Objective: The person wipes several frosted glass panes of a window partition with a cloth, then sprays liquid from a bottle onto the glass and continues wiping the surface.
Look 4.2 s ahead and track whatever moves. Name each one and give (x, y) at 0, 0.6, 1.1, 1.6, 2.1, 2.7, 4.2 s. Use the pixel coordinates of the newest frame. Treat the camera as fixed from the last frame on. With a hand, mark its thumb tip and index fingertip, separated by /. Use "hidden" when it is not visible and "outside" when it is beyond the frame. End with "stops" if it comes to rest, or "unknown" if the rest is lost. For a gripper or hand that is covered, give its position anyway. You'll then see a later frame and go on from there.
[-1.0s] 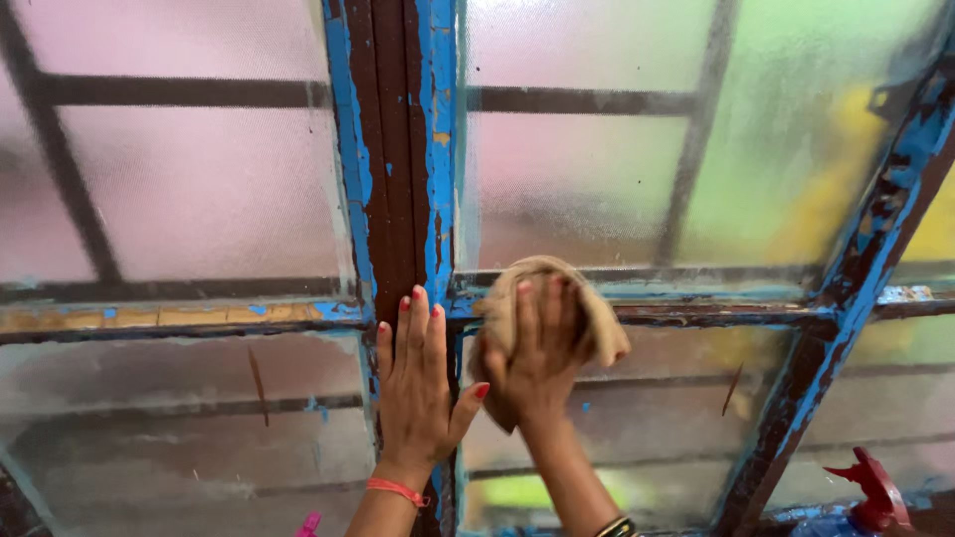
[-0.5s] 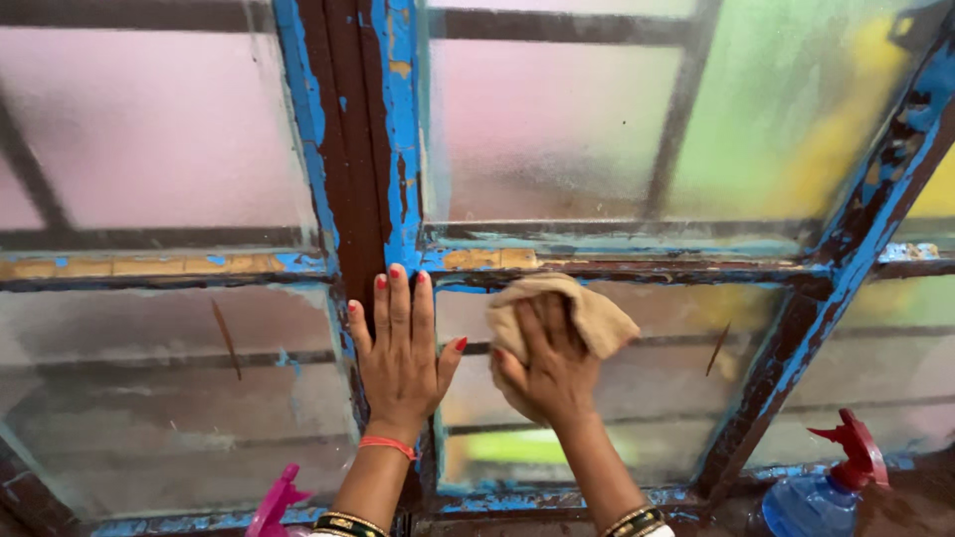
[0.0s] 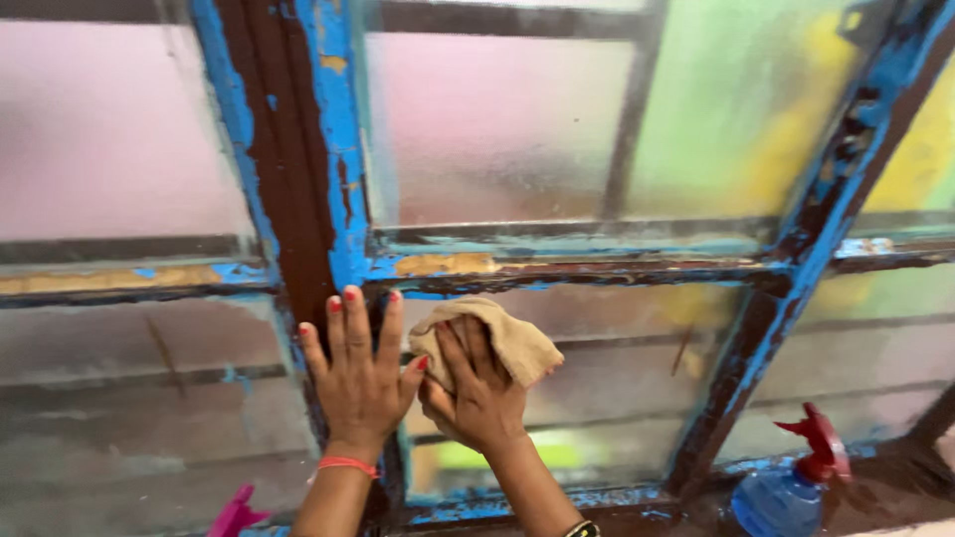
beige cleaning cloth: (480, 346) (681, 341) (669, 355) (699, 369) (679, 353) (682, 373) outside
left hand: (424, 352)/(389, 295) (551, 366)/(531, 311) (548, 358)/(528, 313) (546, 355)/(526, 311) (540, 365)/(531, 316) (603, 414)/(594, 358) (939, 536)/(879, 432)
right hand: (425, 378)/(443, 327) (617, 356)/(649, 308) (601, 364)/(646, 321) (634, 372)/(689, 331) (621, 369)/(648, 322) (654, 405)/(654, 356) outside

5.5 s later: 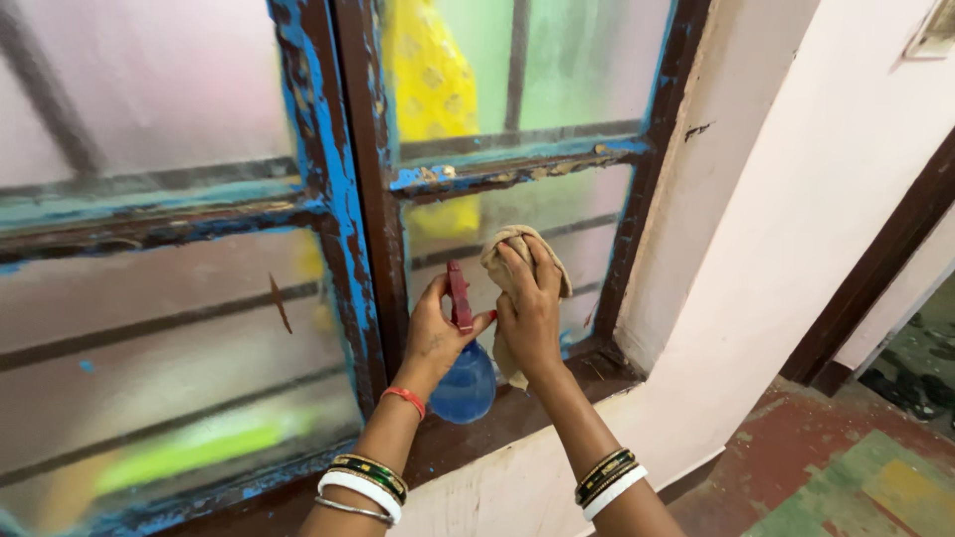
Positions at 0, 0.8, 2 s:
beige cleaning cloth: (522, 283) (382, 205) outside
blue spray bottle with red trigger: (461, 361) (346, 341) outside
left hand: (491, 318)/(461, 284) (305, 210)/(327, 214) outside
right hand: (510, 295)/(504, 248) (369, 229)/(356, 150) outside

